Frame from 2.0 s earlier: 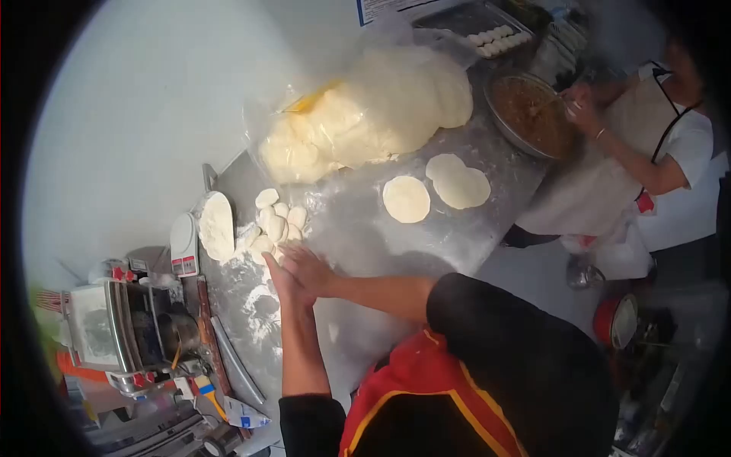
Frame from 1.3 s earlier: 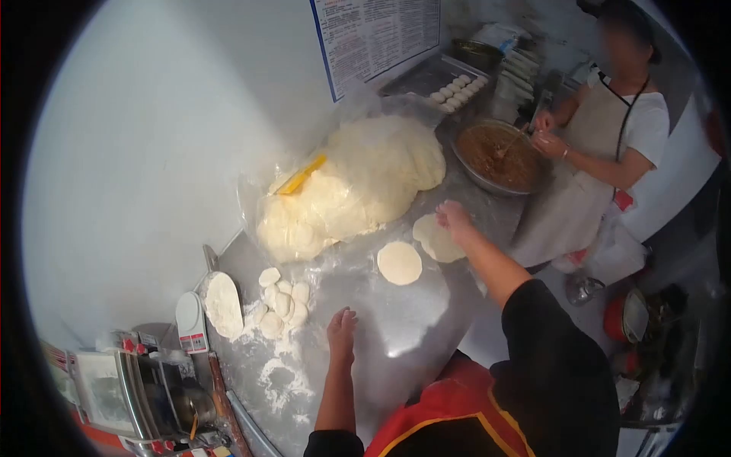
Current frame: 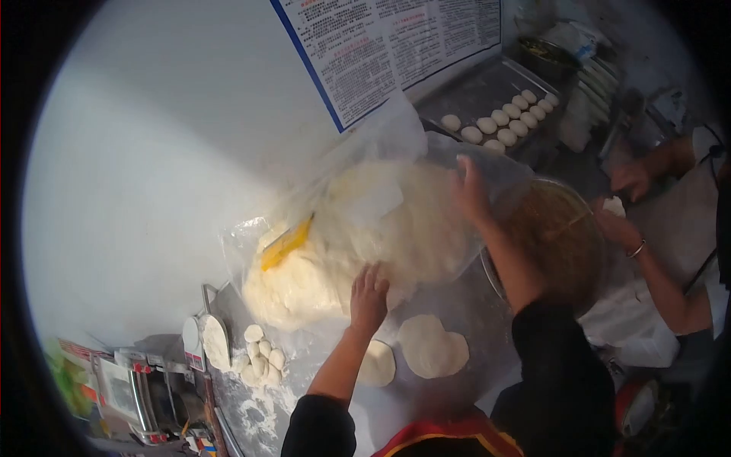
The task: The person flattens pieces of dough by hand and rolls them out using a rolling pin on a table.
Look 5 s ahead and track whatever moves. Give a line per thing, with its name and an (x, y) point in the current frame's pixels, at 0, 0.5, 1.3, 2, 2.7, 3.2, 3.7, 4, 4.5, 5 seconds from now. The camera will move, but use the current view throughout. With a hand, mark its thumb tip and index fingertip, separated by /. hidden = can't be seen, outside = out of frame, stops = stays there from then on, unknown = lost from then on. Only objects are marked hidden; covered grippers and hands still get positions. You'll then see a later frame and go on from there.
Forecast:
metal rolling pin: (227, 434) (227, 434) (227, 434) (227, 434) (227, 434) (227, 434) (227, 434) (232, 427) (246, 432) hidden
clear plastic sheet: (371, 223) (369, 207) (359, 219) (349, 238) (371, 234) (361, 236) (352, 243) stops
left hand: (386, 289)/(386, 275) (372, 305)/(378, 300) (397, 298)/(401, 293) (399, 309)/(408, 293) (388, 311)/(397, 301) (372, 355)/(374, 335) (266, 445)/(250, 443) (246, 447)/(235, 446) (251, 454)/(243, 452) (280, 453)/(273, 446)
right hand: (453, 172)/(460, 159) (458, 138)/(463, 133) (393, 156)/(398, 154) (362, 155)/(375, 151) (468, 188)/(470, 194) (424, 264)/(447, 252) (365, 386)/(364, 360) (333, 435)/(331, 417) (291, 445)/(285, 431) (185, 438)/(182, 432)

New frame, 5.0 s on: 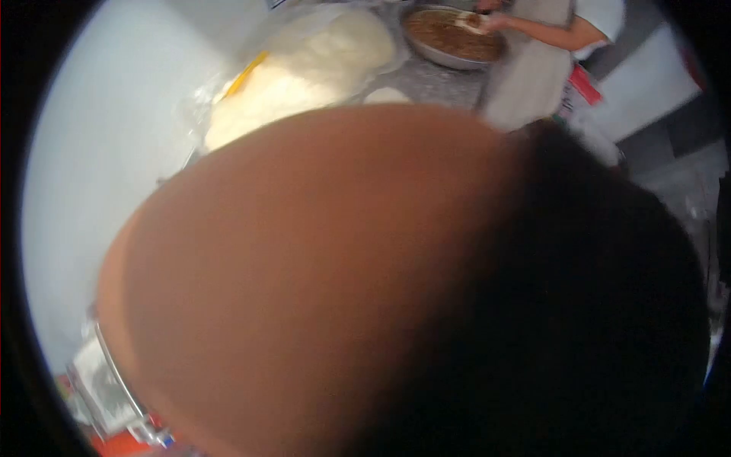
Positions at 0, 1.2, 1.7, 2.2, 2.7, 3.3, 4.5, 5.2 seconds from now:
metal rolling pin: hidden (354, 228) (349, 232) (353, 232) (375, 203) (345, 211) (366, 241) (370, 236)
round dough wrapper: (387, 97) (387, 97) (360, 118) (416, 95) (423, 99) stops
stack of dough wrappers: hidden (412, 118) (451, 91) stops
left hand: (306, 315)/(293, 310) (352, 266)/(337, 256) (350, 266)/(336, 259) (354, 267)/(338, 259) (335, 273)/(307, 268) (293, 271)/(271, 252) (325, 248)/(316, 230) (322, 212)/(293, 198)
right hand: (171, 319)/(166, 314) (415, 108)/(418, 99) (351, 138)/(358, 120) (406, 106)/(408, 93) (388, 205)/(379, 196) (378, 214)/(378, 199) (373, 246)/(359, 236) (372, 239)/(368, 237)

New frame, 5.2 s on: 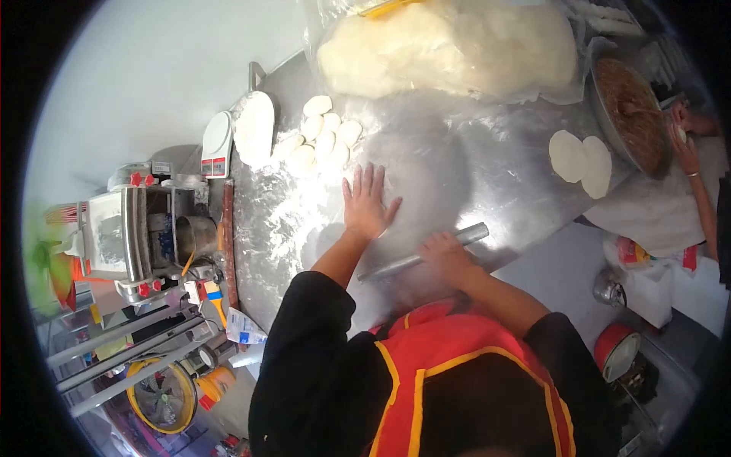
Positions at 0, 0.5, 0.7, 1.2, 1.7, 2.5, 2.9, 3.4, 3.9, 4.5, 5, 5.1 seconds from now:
metal rolling pin: (425, 255) (426, 255) (403, 252) (368, 184) (393, 246) (414, 217) (424, 241) (416, 226) (412, 223) (414, 234) (420, 245) (439, 262)
small dough piece: (367, 210) (391, 241) (387, 238) (371, 207) (382, 230) (404, 226) (401, 237) (398, 235) (397, 234) (395, 239) (397, 246) (390, 247)
left hand: (397, 199)/(378, 168) (385, 245)/(376, 229) (373, 269)/(351, 250) (329, 163)/(306, 144) (376, 265)/(360, 245) (392, 218)/(390, 214) (390, 238)/(389, 240) (389, 228)/(382, 227) (383, 230)/(379, 231) (381, 227)/(378, 228) (380, 230)/(375, 229) (374, 236)/(371, 235)
right hand: (425, 258)/(423, 253) (433, 263)/(432, 250) (420, 254)/(414, 233) (368, 146)/(368, 115) (414, 253)/(408, 231) (391, 193)/(397, 170) (409, 227)/(411, 201) (387, 208)/(390, 182) (379, 206)/(384, 181) (388, 225)/(388, 200) (399, 238)/(397, 211) (421, 260)/(418, 233)

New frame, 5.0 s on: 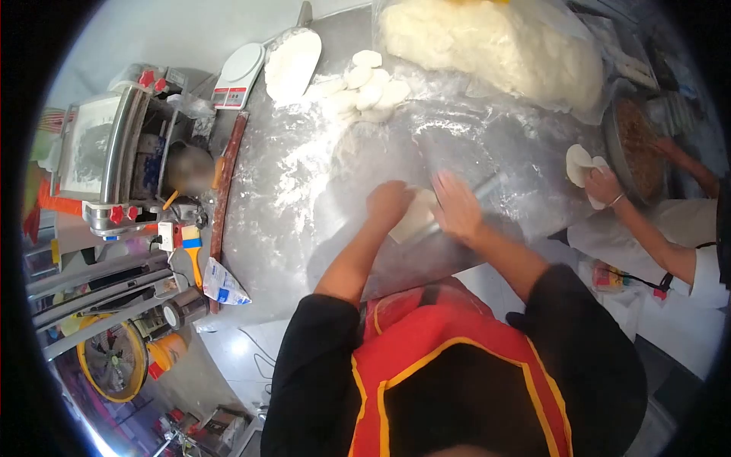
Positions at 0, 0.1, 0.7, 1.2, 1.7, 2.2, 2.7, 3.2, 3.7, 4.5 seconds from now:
metal rolling pin: (451, 213) (467, 233) (471, 239) (462, 229) (463, 230) (462, 230) (420, 230) (408, 164) (414, 213) (452, 221)
small dough piece: (415, 216) (407, 216) (453, 201) (522, 134) stops
small dough piece: hidden hidden hidden (372, 107) (405, 182) (409, 185) (413, 212) (408, 180) (408, 187) (426, 210)
left hand: (409, 192)/(401, 192) (401, 197)/(395, 198) (457, 179)/(452, 172) (384, 122)/(384, 108) (426, 185)/(421, 159) (438, 178)/(429, 148) (396, 238)/(381, 215) (385, 129)/(366, 102) (394, 225)/(372, 199) (417, 208)/(408, 206)
right hand: (431, 203)/(435, 175) (449, 229)/(452, 201) (454, 265)/(451, 237) (437, 254)/(443, 232) (436, 254)/(443, 232) (442, 253)/(443, 232) (443, 238)/(443, 216) (430, 131)/(437, 105) (437, 224)/(443, 193) (440, 203)/(449, 179)

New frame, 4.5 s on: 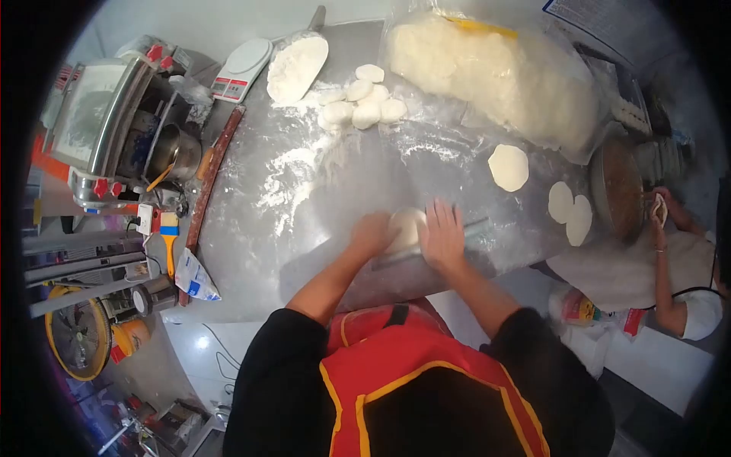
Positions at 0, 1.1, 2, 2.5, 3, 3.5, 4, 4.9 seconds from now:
metal rolling pin: (429, 243) (418, 214) (417, 222) (416, 217) (415, 218) (439, 255) (442, 256) (428, 256)
small dough piece: (405, 230) (398, 221) (394, 228) (397, 233) (395, 229) (497, 174) stops
small dough piece: hidden hidden hidden hidden hidden hidden (389, 215) (392, 231)
left hand: (397, 227)/(388, 224) (393, 202)/(388, 203) (391, 212)/(383, 213) (391, 208)/(383, 208) (390, 210)/(379, 210) (416, 124)/(409, 104) (397, 223)/(398, 201) (386, 231)/(381, 211)
right hand: (420, 225)/(432, 203) (395, 187)/(407, 167) (390, 191)/(403, 167) (387, 191)/(397, 167) (391, 203)/(400, 172) (420, 274)/(427, 245) (422, 274)/(431, 248) (441, 262)/(438, 245)

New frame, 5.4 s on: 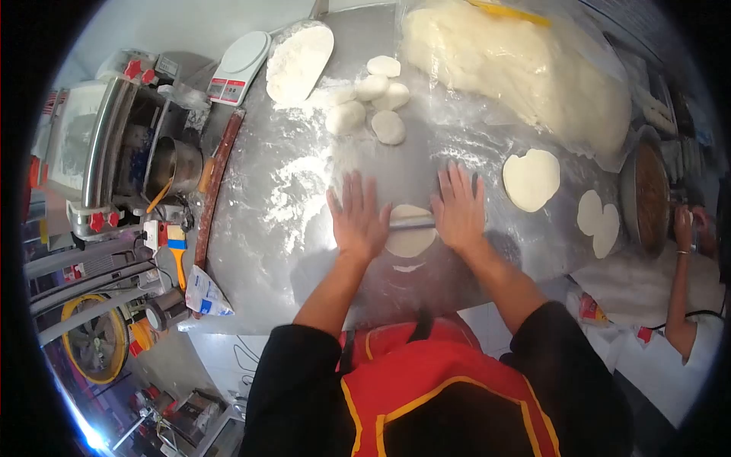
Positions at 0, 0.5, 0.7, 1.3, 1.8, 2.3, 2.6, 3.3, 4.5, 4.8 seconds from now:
metal rolling pin: (409, 223) (408, 230) (411, 250) (407, 229) (406, 209) (408, 168) (454, 233) (445, 272) (445, 258) (437, 226)
small dough piece: (409, 230) (408, 237) (410, 251) (416, 247) (405, 236) (407, 231) (414, 236) (327, 230) (409, 239) (407, 238)
left hand: (387, 208)/(366, 177) (393, 231)/(368, 197) (397, 264)/(382, 229) (412, 242)/(418, 226) (413, 266)/(420, 248) (409, 253)/(410, 239) (403, 218)/(396, 207) (327, 232)/(311, 230) (407, 220)/(397, 215) (411, 221)/(404, 213)
right hand: (434, 201)/(445, 170) (433, 228)/(444, 195) (434, 247)/(444, 218) (430, 208)/(439, 180) (427, 209)/(434, 185) (441, 190)/(454, 198) (473, 263)/(492, 252) (462, 282)/(463, 261) (430, 248)/(438, 222) (413, 190)/(429, 166)

